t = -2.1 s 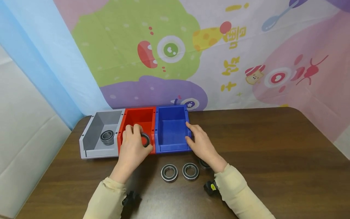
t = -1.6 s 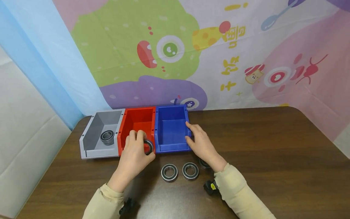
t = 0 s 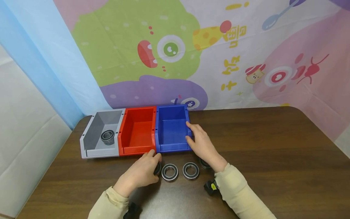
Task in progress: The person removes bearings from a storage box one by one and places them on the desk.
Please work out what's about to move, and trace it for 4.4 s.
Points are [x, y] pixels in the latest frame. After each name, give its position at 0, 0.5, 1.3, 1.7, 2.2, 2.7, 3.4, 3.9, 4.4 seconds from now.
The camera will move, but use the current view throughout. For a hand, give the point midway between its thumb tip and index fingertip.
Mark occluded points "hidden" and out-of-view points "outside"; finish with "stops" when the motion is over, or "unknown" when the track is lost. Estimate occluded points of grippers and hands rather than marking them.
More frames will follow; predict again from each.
left hand: [157, 167] [157, 168] [158, 169] [158, 169] [158, 168] [147, 150] [109, 128] [110, 130] [112, 132]

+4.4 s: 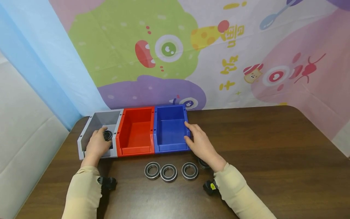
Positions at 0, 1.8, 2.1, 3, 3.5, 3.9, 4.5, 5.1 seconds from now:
steel ball bearing with black seal: [106, 136] [105, 137] [105, 137] [101, 139] [102, 142] [114, 150] [122, 159] [127, 165]
left hand: [110, 133] [109, 134] [109, 134] [106, 135] [108, 138] [122, 149] [131, 159] [137, 165]

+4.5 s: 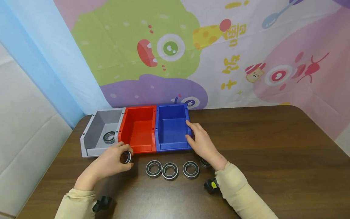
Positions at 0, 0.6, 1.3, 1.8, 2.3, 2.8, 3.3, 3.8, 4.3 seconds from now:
steel ball bearing with black seal: [124, 157] [129, 163] [133, 167] [134, 168] stops
left hand: [133, 157] [138, 163] [140, 166] stops

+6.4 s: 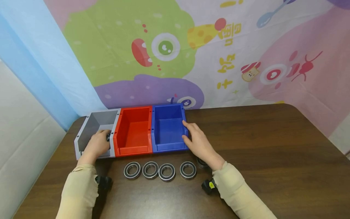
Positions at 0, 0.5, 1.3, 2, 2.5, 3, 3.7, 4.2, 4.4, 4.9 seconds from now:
steel ball bearing with black seal: [105, 137] [105, 137] [104, 139] [100, 139] [98, 147] [103, 160] [110, 168] [113, 170] stops
left hand: [113, 134] [114, 134] [110, 137] [104, 135] [104, 144] [111, 159] [114, 168] [118, 167] stops

